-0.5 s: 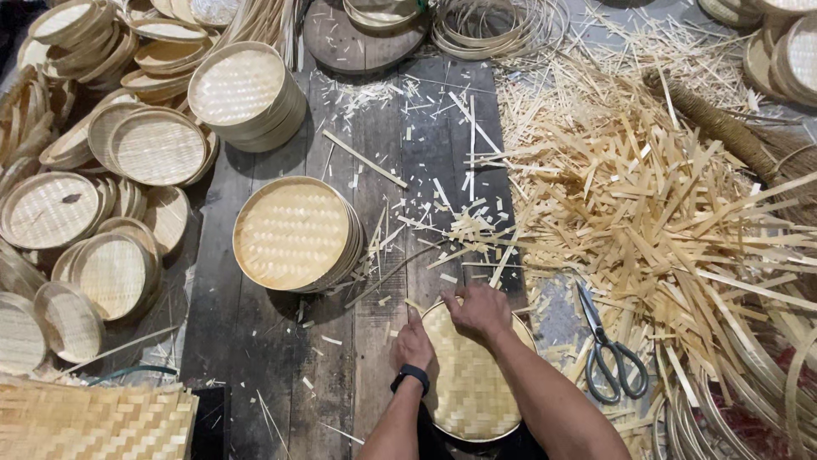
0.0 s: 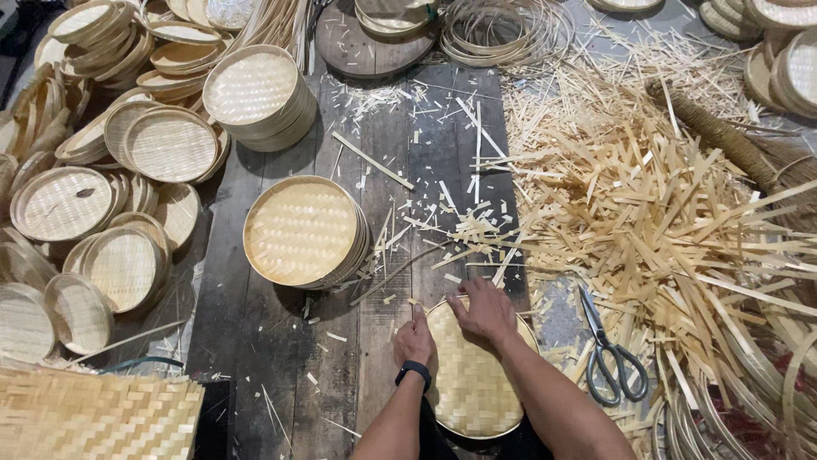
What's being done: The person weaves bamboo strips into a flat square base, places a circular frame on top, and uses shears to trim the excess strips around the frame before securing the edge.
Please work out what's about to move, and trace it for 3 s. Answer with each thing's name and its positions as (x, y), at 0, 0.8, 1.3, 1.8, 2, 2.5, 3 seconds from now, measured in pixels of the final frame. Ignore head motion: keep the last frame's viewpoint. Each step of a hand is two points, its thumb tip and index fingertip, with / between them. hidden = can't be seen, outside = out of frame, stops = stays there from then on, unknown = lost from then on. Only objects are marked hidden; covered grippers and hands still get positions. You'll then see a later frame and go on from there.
round woven bamboo tray with frame: (476, 367) (472, 361) (467, 360) (457, 370) (470, 349) (467, 377) (466, 368)
dark-handled metal shears: (606, 349) (606, 349) (606, 349) (606, 349) (606, 349) (606, 349) (581, 364)
left hand: (418, 306)/(422, 329) (432, 339)/(409, 330) (394, 364)/(387, 358) (395, 341)/(402, 353) (364, 345)/(378, 339) (441, 359)/(405, 346) (488, 397)/(469, 336)
right hand: (450, 297)/(462, 288) (778, 375)/(788, 366) outside/(626, 453) (509, 374)/(524, 373) (566, 362)/(550, 356) (561, 383)/(571, 375) (580, 410)/(590, 393)

